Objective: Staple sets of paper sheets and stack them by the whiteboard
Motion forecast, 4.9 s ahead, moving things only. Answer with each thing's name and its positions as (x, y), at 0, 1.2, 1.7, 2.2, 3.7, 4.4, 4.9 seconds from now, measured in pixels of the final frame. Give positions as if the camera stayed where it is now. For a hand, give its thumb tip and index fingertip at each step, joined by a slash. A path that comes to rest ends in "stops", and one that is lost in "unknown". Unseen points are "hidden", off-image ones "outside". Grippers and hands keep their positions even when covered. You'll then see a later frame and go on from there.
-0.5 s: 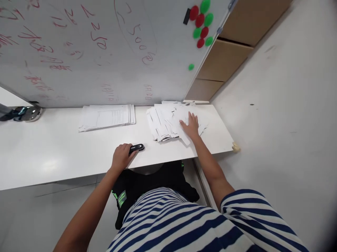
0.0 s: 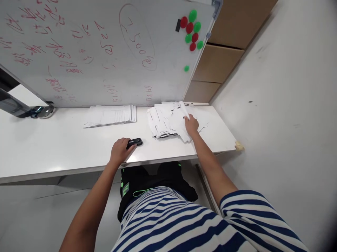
set of white paper sheets: (183, 116) (183, 120) (184, 120) (184, 119) (183, 121) (157, 140) (160, 144)
left hand: (135, 145)/(130, 142) (134, 145)/(131, 142) (135, 145)/(131, 142) (134, 145)/(131, 141) (134, 145)/(130, 141) (142, 148)/(145, 143) (141, 148)/(137, 149)
right hand: (187, 117)/(188, 114) (184, 125)/(185, 116) (185, 125)/(186, 118) (186, 124)/(188, 118) (189, 119)/(188, 120) (173, 147)/(162, 143) (178, 145)/(175, 138)

